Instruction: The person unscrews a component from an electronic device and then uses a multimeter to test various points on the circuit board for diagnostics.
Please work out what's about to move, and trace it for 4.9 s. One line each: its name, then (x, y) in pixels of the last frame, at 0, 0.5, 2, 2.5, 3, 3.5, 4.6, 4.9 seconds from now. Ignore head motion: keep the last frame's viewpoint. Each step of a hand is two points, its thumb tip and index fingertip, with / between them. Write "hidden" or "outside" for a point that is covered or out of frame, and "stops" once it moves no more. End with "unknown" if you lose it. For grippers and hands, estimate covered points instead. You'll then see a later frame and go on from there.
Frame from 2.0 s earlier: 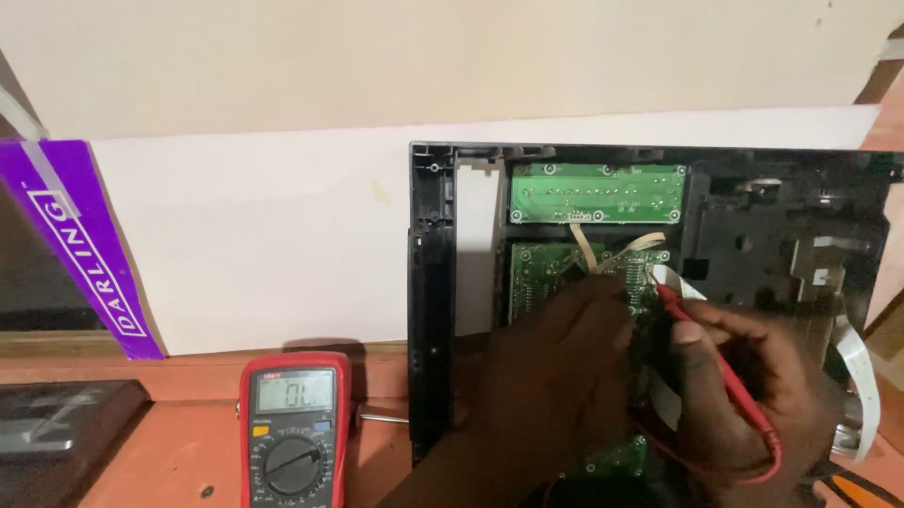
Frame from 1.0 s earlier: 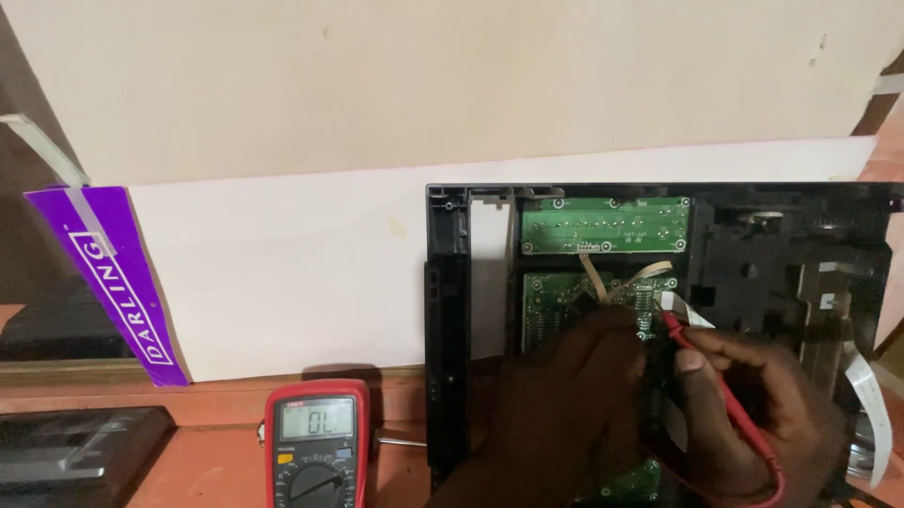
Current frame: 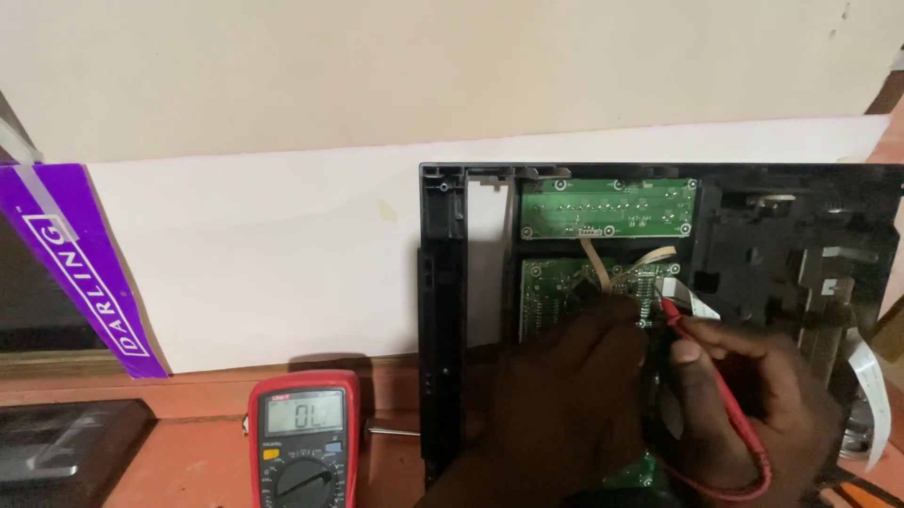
right hand: (691, 340)/(696, 330) (689, 346)/(693, 335) (693, 345)/(699, 340) (688, 349)/(694, 341) (684, 359)/(681, 340) (694, 356)/(692, 342) (692, 349)/(693, 340) (692, 346)/(695, 344)

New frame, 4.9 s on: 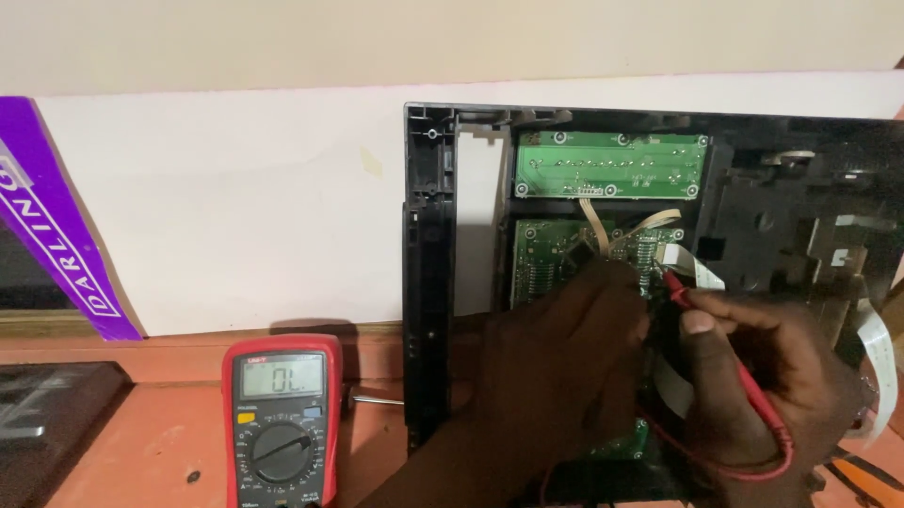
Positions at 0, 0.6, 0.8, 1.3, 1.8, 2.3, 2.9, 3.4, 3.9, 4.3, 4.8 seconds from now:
left hand: (635, 332)/(636, 326) (629, 327)/(634, 330) (628, 334)/(636, 325) (624, 335)/(633, 326) (624, 344)/(628, 328) (625, 338)/(629, 329) (618, 341)/(628, 331) (629, 329)/(634, 325) (628, 338)/(639, 317) (630, 327)/(629, 331) (632, 332)/(623, 344)

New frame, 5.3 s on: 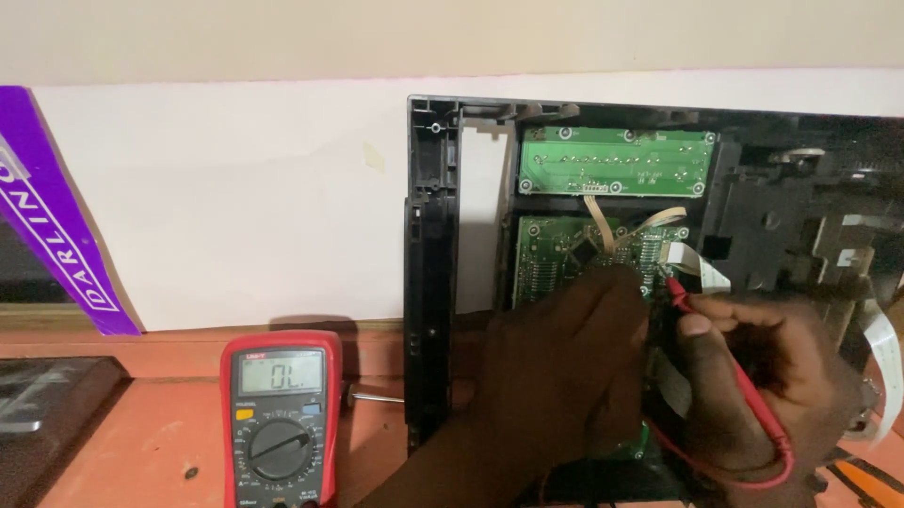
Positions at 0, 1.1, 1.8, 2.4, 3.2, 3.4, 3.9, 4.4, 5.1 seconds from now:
left hand: (626, 339)/(633, 326) (633, 328)/(643, 311) (631, 332)/(639, 311) (633, 326)/(640, 321) (643, 341)/(643, 314) (630, 335)/(640, 322) (638, 326)/(643, 322) (630, 338)/(640, 325) (634, 334)/(637, 329)

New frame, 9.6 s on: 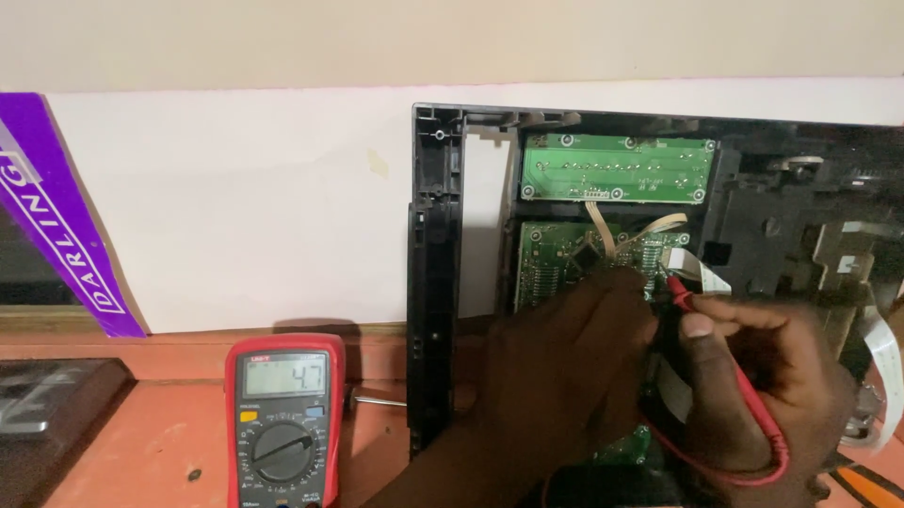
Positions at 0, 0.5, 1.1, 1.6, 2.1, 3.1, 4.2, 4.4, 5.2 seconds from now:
red multimeter probe: (722, 343) (728, 348) (727, 348) (723, 349) (730, 349) (723, 352) (717, 346) (719, 340) (765, 241)
left hand: (635, 340)/(639, 337) (636, 337)/(639, 337) (636, 335)/(642, 333) (629, 349)/(635, 341) (634, 350)/(640, 333) (624, 352)/(634, 339) (634, 351)/(631, 331) (632, 352)/(635, 325) (639, 208)/(631, 192)
right hand: (695, 312)/(708, 307) (702, 314)/(712, 308) (698, 315)/(707, 312) (696, 314)/(706, 312) (701, 314)/(711, 312) (696, 315)/(705, 317) (694, 319)/(699, 311) (694, 308)/(702, 307) (722, 198)/(734, 149)

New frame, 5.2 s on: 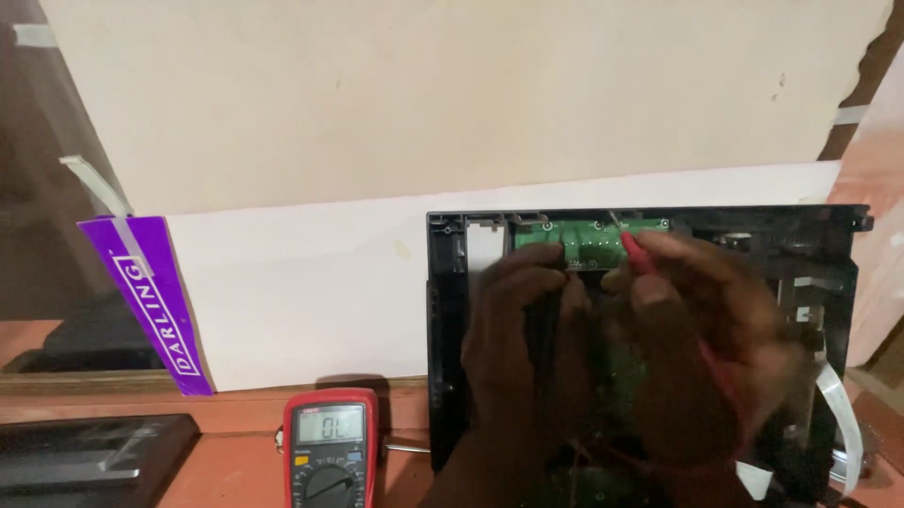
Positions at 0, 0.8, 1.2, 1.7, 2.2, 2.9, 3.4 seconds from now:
red multimeter probe: (681, 313) (604, 303) (600, 301) (597, 302) (595, 301) (606, 305) (610, 299)
left hand: (572, 299)/(568, 287) (560, 302)/(557, 305) (558, 304)/(554, 297) (560, 299)/(557, 303) (552, 302)/(555, 300) (566, 301)/(567, 297) (570, 303)/(574, 298)
right hand: (647, 282)/(654, 244) (580, 283)/(579, 266) (581, 283)/(572, 266) (580, 284)/(570, 269) (579, 287)/(571, 269) (593, 292)/(590, 274) (599, 287)/(596, 271)

